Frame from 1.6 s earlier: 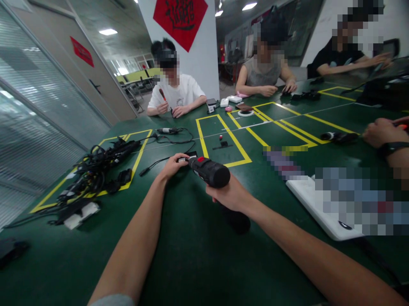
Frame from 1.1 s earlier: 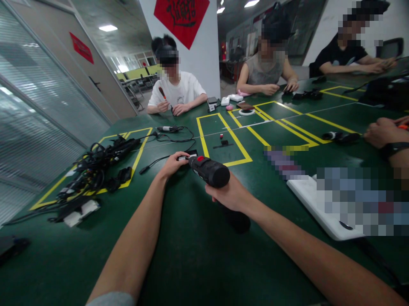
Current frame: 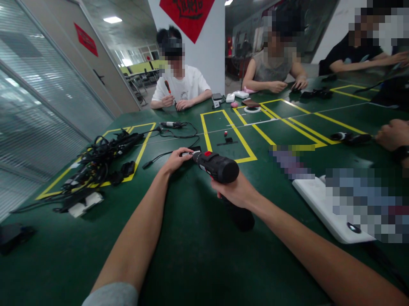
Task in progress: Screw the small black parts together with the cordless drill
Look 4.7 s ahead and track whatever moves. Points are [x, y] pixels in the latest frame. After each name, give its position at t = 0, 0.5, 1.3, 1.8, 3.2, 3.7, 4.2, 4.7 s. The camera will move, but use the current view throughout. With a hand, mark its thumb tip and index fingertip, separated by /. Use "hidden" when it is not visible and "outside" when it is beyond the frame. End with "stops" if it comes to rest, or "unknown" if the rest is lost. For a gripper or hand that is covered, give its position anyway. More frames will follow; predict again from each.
black and red cordless drill: [224, 177] [219, 179] [215, 180] [215, 180] [219, 177] stops
right hand: [212, 186]/[210, 176] [208, 187]/[206, 172] [205, 192]/[202, 167] [204, 192]/[204, 162] [209, 190]/[205, 173] [209, 191]/[205, 176] stops

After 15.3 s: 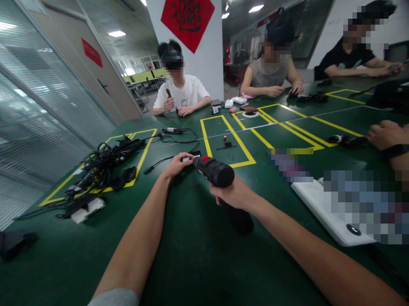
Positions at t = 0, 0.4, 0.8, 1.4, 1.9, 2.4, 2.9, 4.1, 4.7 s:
right hand: [211, 193]/[211, 185] [210, 194]/[210, 189] [209, 193]/[207, 184] [209, 193]/[206, 180] [208, 193]/[205, 179] [209, 194]/[206, 179] [210, 194]/[207, 182] [209, 193]/[206, 178] [211, 193]/[210, 184]

